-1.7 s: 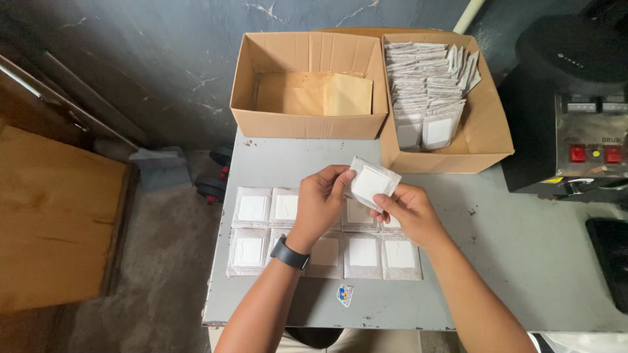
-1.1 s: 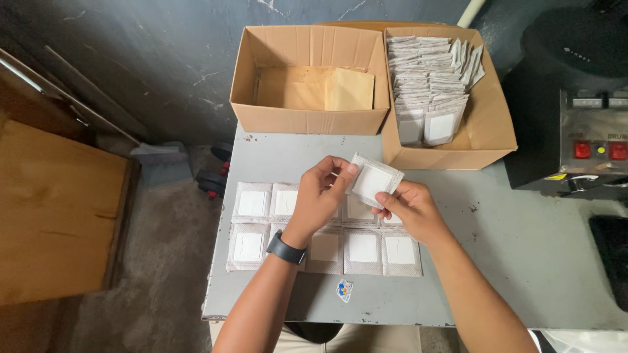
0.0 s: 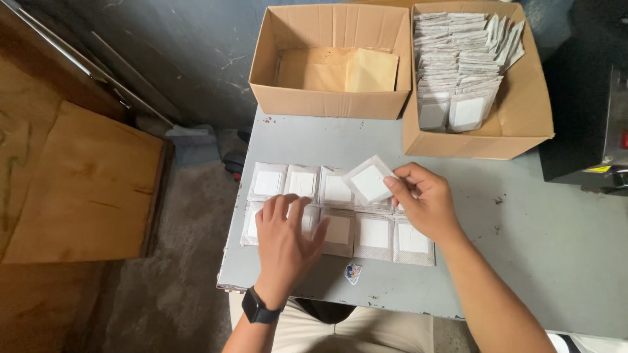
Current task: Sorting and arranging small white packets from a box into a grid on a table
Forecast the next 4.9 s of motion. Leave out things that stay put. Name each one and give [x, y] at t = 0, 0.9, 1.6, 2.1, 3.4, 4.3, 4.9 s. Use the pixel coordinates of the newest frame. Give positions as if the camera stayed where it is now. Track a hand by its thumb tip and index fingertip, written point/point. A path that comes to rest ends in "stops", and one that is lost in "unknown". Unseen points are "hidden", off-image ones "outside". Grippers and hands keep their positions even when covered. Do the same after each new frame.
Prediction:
small white packet: [371, 181] [346, 263] [338, 254] [341, 240] [338, 235] stops
left hand: [324, 220]/[309, 201] [326, 265]/[327, 260] [315, 273]/[318, 268] [317, 252]/[322, 254] [343, 255]/[334, 250] [355, 174]/[369, 178] [328, 118]/[325, 109]
right hand: [389, 180]/[390, 186] [349, 245]/[358, 249] [362, 229]/[365, 232] [371, 213]/[373, 217] [365, 216]/[372, 218] [379, 194]/[372, 188] [380, 190]/[376, 186]

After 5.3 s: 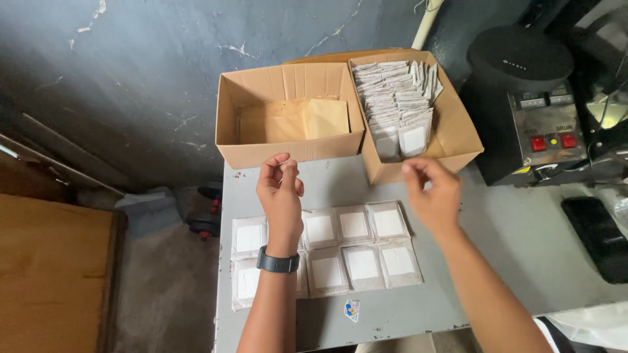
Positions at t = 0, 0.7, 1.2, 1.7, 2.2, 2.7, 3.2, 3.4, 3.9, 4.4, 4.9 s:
small white packet: [413, 139] [414, 142] [366, 163] [339, 157] [329, 156] [332, 155] [353, 166] [355, 165] [354, 176] [354, 180] [349, 191]
left hand: [292, 163]/[289, 157] [305, 165]/[303, 161] [346, 182]/[331, 156] [333, 171]/[327, 164] [318, 164]/[317, 161] [323, 164]/[321, 161] [339, 172]/[340, 171] [342, 179]/[339, 174] [338, 174]/[336, 177] [337, 177]/[338, 168] [336, 171]/[336, 169]
right hand: [407, 165]/[405, 165] [419, 128]/[418, 130] [379, 149]/[381, 142] [357, 185]/[369, 166] unknown

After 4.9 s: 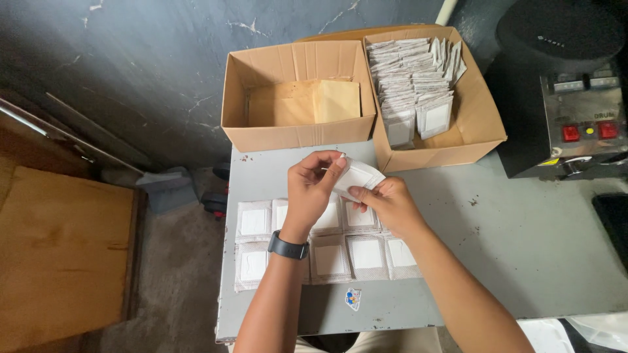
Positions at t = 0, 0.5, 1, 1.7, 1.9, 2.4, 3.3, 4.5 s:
small white packet: [357, 180] [356, 181] [355, 168] [355, 169] [352, 168] [346, 168] [360, 179] [361, 176]
left hand: [344, 160]/[343, 157] [345, 160]/[346, 162] [340, 158]/[338, 152] [337, 159]/[337, 156] [334, 157]/[333, 150] [329, 157]/[323, 148] [360, 180]/[357, 171] [370, 187]/[363, 179]
right hand: [348, 188]/[355, 200] [344, 197]/[349, 203] [351, 183]/[350, 194] [349, 187]/[348, 197] [349, 189]/[348, 199] [348, 188]/[345, 197] [377, 168]/[373, 169] [383, 165]/[383, 157]

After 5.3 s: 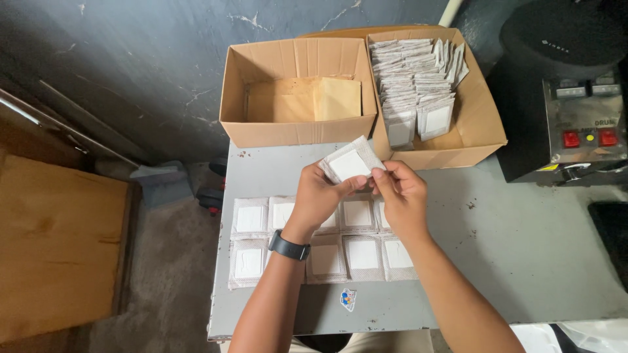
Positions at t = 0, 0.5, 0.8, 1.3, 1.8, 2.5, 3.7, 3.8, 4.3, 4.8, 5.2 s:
small white packet: [351, 164] [362, 177] [356, 174] [357, 172] [352, 164] [351, 161] [362, 167] [360, 165] [373, 179] [379, 183] [394, 234]
left hand: [369, 177]/[355, 170] [373, 187]/[363, 178] [359, 172]/[352, 169] [356, 175]/[350, 168] [348, 157]/[352, 159] [334, 155]/[334, 156] [371, 184]/[363, 179] [370, 182]/[362, 178] [370, 190]/[364, 183] [384, 207]/[374, 194] [346, 177]/[348, 172]
right hand: [376, 169]/[375, 170] [383, 165]/[375, 169] [370, 175]/[369, 180] [378, 169]/[379, 159] [365, 174]/[367, 174] [357, 180]/[358, 183] [396, 160]/[394, 165] [390, 164]/[389, 167] [400, 166]/[398, 170] [392, 179]/[395, 176] [409, 226]/[410, 214]

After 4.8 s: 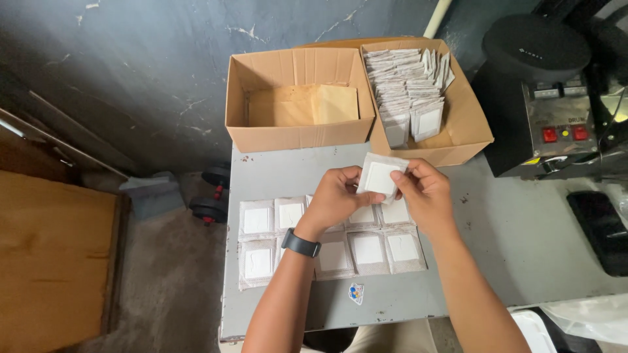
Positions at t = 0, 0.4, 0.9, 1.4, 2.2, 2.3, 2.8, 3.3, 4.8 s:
small white packet: [381, 177] [396, 226] [378, 243] [370, 246] [367, 252] stops
small white packet: [427, 121] [427, 121] [427, 121] [427, 121] [427, 121] [427, 121] [426, 121] [425, 119] [372, 160]
left hand: [389, 198]/[379, 187] [351, 172]/[353, 168] [336, 154]/[337, 156] [339, 156]/[338, 159] [335, 154]/[338, 159] [337, 155]/[338, 158] [319, 149]/[322, 147] [326, 151]/[326, 148] [365, 174]/[359, 167]
right hand: [394, 172]/[397, 170] [411, 217]/[411, 206] [394, 237]/[395, 228] [388, 260]/[389, 265] [399, 253]/[393, 251] [410, 226]/[401, 227] [420, 122]/[446, 98] [433, 109]/[455, 87] [376, 177]/[377, 183]

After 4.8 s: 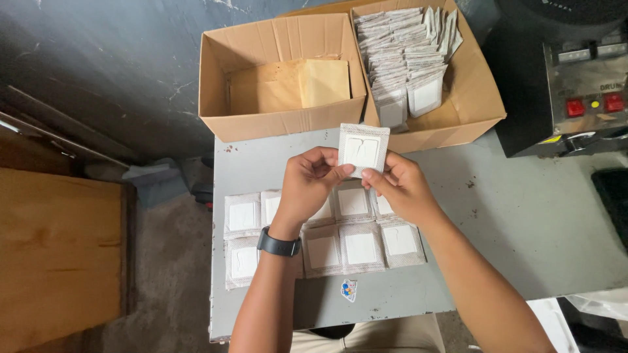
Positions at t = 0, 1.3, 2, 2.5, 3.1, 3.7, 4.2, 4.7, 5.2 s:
small white packet: [362, 151] [347, 172] [342, 169] [340, 168] [339, 168] [343, 172] [368, 165] [406, 212] [402, 251]
left hand: [353, 168]/[347, 160] [343, 159]/[342, 162] [336, 155]/[334, 158] [333, 155]/[333, 158] [332, 154]/[331, 157] [338, 158]/[337, 160] [365, 180]/[359, 170] [358, 180]/[359, 173] [353, 173]/[353, 171]
right hand: [365, 172]/[367, 177] [369, 185]/[378, 189] [380, 196]/[385, 194] [380, 183]/[382, 180] [390, 224]/[376, 183] [371, 198]/[376, 169] [380, 163]/[382, 169] [412, 204]/[409, 191] [418, 252]/[408, 255]

